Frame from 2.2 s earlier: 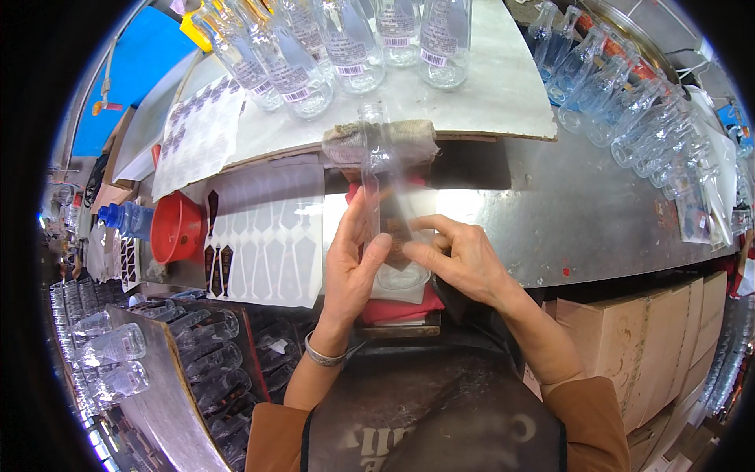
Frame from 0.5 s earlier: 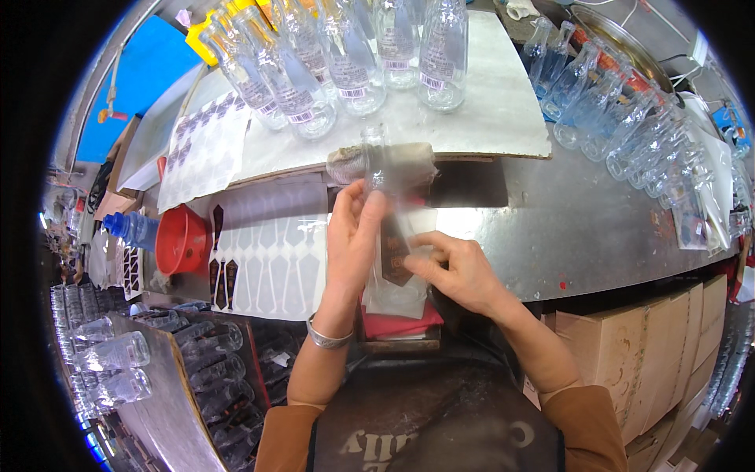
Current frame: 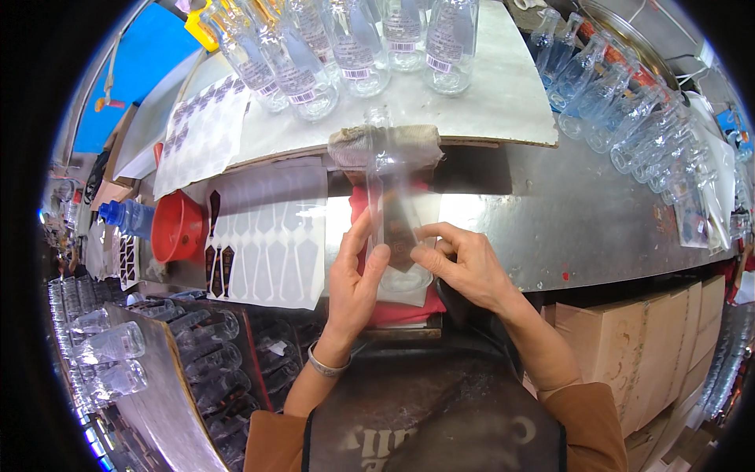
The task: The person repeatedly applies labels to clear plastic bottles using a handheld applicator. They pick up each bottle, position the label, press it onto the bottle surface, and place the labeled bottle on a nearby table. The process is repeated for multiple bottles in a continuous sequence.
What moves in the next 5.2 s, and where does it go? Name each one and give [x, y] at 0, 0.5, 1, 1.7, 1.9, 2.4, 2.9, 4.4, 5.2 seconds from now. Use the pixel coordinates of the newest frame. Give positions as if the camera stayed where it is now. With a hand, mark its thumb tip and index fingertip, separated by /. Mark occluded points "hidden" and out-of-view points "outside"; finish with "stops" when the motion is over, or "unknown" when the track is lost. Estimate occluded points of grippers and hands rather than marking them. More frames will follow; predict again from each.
black scraper card: [453, 299] [469, 258] [390, 191] [463, 214] [443, 225] [442, 224] [440, 229] [413, 263] [466, 295]
left hand: [384, 247]/[368, 211] [393, 263]/[370, 213] [406, 272]/[374, 213] [379, 166]/[381, 171] [363, 168]/[382, 175] [367, 164]/[394, 175] [370, 166]/[395, 176] [410, 288]/[362, 219] [416, 287]/[354, 208]
right hand: [416, 252]/[419, 235] [455, 218]/[445, 203] [404, 197]/[388, 179] [468, 176]/[449, 181] [413, 166]/[409, 179] [396, 167]/[409, 189] [419, 175]/[413, 184] [448, 277]/[436, 263] [444, 240]/[424, 251]

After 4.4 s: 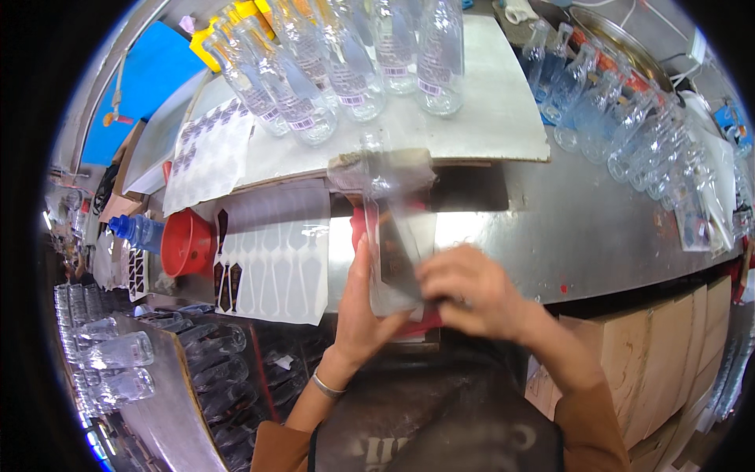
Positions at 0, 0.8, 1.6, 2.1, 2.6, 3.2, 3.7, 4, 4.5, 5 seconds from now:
clear bottle: [390, 242] [402, 232] [410, 227] [410, 227] [404, 231] [396, 233] stops
black scraper card: [408, 281] [462, 311] [491, 297] [492, 301] hidden hidden [446, 292] [434, 301] [434, 297] [461, 243]
dark tie-shaped label: [395, 260] hidden [410, 240] [410, 240] [405, 240] hidden hidden hidden hidden hidden
barcode text label: hidden hidden [219, 118] [229, 166] [258, 193] [391, 244] [398, 244] stops
left hand: [409, 304]/[361, 239] [413, 304]/[353, 228] [245, 130]/[220, 121] [254, 186]/[231, 172] [258, 202]/[260, 193] [394, 282]/[394, 251] [380, 250]/[381, 209] [384, 258]/[381, 216] stops
right hand: [443, 293]/[430, 281] [440, 258]/[422, 269] [476, 258]/[475, 239] [478, 260]/[477, 241] [427, 310]/[437, 255] [414, 301]/[424, 251] [421, 242]/[423, 220] [406, 251]/[410, 225] [410, 247]/[408, 224] [469, 216]/[459, 216]

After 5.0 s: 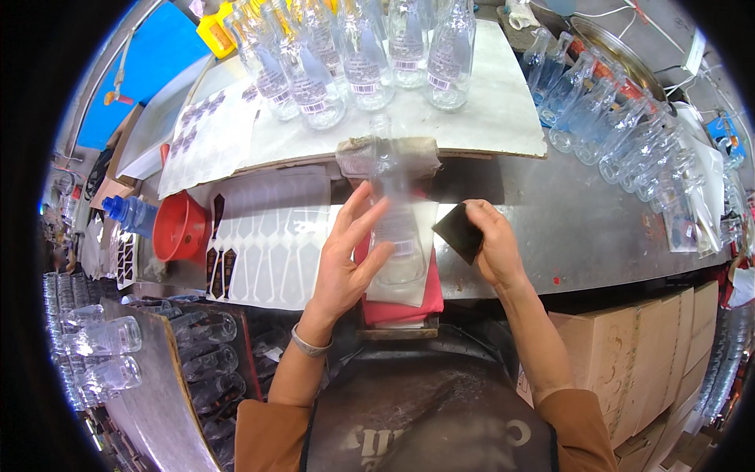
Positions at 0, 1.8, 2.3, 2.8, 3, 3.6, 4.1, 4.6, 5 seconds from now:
clear bottle: [394, 218] [385, 218] [384, 222] [385, 227] [412, 225] [551, 21] [504, 4] stops
black scraper card: [459, 232] [416, 174] [374, 221] [447, 214] hidden hidden hidden outside outside
barcode text label: [399, 234] [383, 236] [381, 247] [384, 241] [406, 246] [530, 58] [512, 33] [499, 17] [499, 17]
left hand: [387, 248]/[386, 200] [386, 292]/[352, 228] [390, 292]/[357, 232] [380, 201]/[367, 180] [413, 238]/[385, 183] [369, 239]/[355, 190] [337, 227]/[329, 187] [319, 222]/[314, 190] [326, 227]/[321, 197]
right hand: [467, 206]/[457, 206] [412, 234]/[411, 221] [387, 226]/[381, 206] [456, 197]/[437, 187] [441, 168]/[433, 148] outside outside outside outside

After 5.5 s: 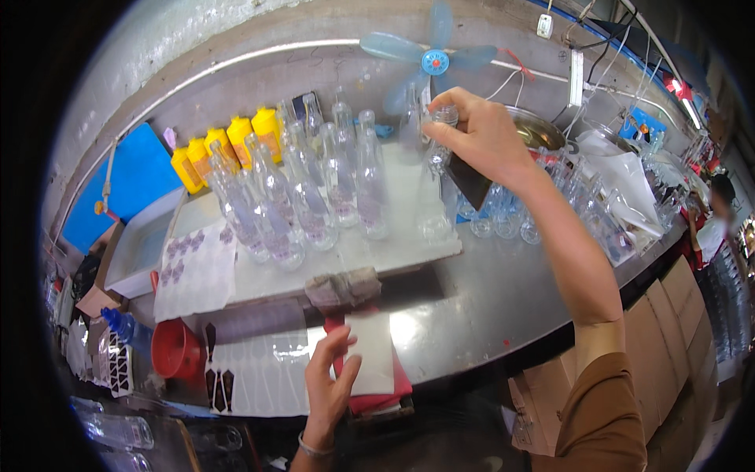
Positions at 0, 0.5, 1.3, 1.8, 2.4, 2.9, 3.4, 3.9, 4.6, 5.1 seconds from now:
black scraper card: [470, 181] [411, 369] [419, 389] [389, 423] outside [443, 399] [440, 394] [445, 396] hidden hidden
clear bottle: [436, 183] [361, 334] [365, 325] [355, 329] [355, 329] [355, 329] [355, 329] [355, 329] [361, 332] [360, 334]
dark tie-shaped label: [228, 387] [228, 387] [228, 387] [228, 381] [243, 389] [246, 387] [265, 346] [294, 380] [296, 387] [323, 368]
left hand: [358, 359]/[346, 329] [359, 349]/[337, 320] [369, 359]/[348, 330] [246, 379]/[226, 374] [272, 403]/[254, 391] [292, 412]/[269, 394] [303, 354]/[277, 340] [320, 418]/[302, 389] [319, 416]/[310, 400] [329, 340]/[330, 330]
right hand: [428, 128]/[438, 109] [379, 332]/[377, 311] [394, 355]/[389, 329] outside outside [419, 372]/[401, 368] [417, 361]/[399, 356] [422, 362]/[411, 352] [395, 382]/[390, 339] [396, 382]/[388, 340]

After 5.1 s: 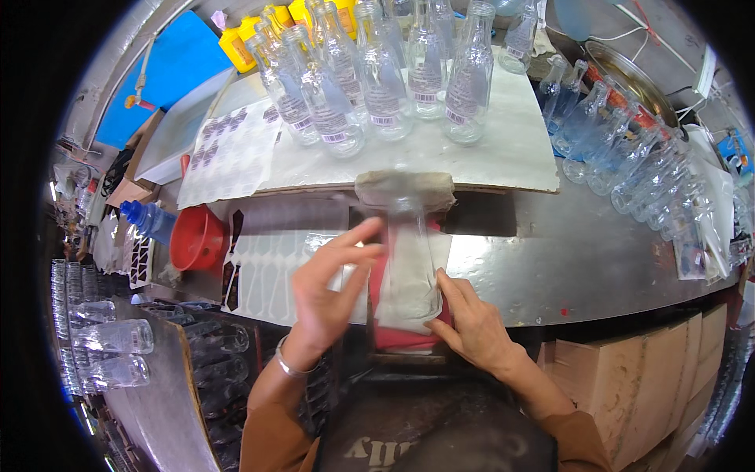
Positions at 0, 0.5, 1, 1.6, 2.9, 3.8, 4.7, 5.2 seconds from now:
black scraper card: hidden [465, 306] [462, 324] [461, 324] [464, 320] [461, 269] [464, 269] [435, 201]
dark tie-shaped label: [354, 287] [413, 266] [414, 275] [415, 275] [415, 273] [417, 269] stops
left hand: [370, 259]/[375, 247] [410, 297]/[423, 279] [407, 267]/[406, 224] [408, 263]/[409, 220] [401, 278]/[388, 236] [406, 284]/[389, 239] [410, 285]/[390, 240] [413, 286]/[391, 239]
right hand: [435, 322]/[442, 271] [441, 253]/[437, 228] [424, 279]/[432, 230] [425, 276]/[429, 229] [435, 274]/[428, 247] [415, 208]/[426, 225] [430, 207]/[426, 218] [438, 201]/[429, 179]

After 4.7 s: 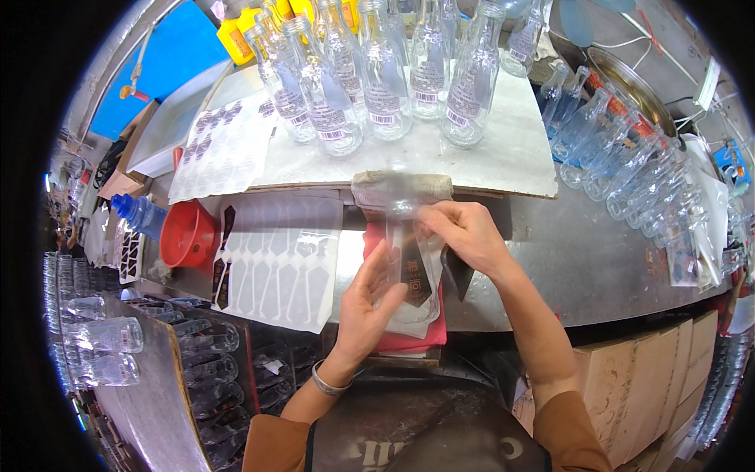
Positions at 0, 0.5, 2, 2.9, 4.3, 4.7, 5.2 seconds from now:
black scraper card: [458, 273] [431, 204] [411, 267] [461, 232] [432, 196] [403, 207] [388, 226]
left hand: [403, 287]/[383, 242] [407, 289]/[384, 241] [407, 327]/[364, 259] [403, 206]/[397, 220] [374, 215]/[397, 212] [353, 245]/[365, 232] [359, 264]/[364, 243]
right hand: [424, 209]/[420, 220] [434, 204]/[425, 181] [423, 266]/[410, 248] [471, 210]/[457, 203] [446, 197]/[441, 169] [425, 211]/[410, 186] [408, 232]/[399, 224]

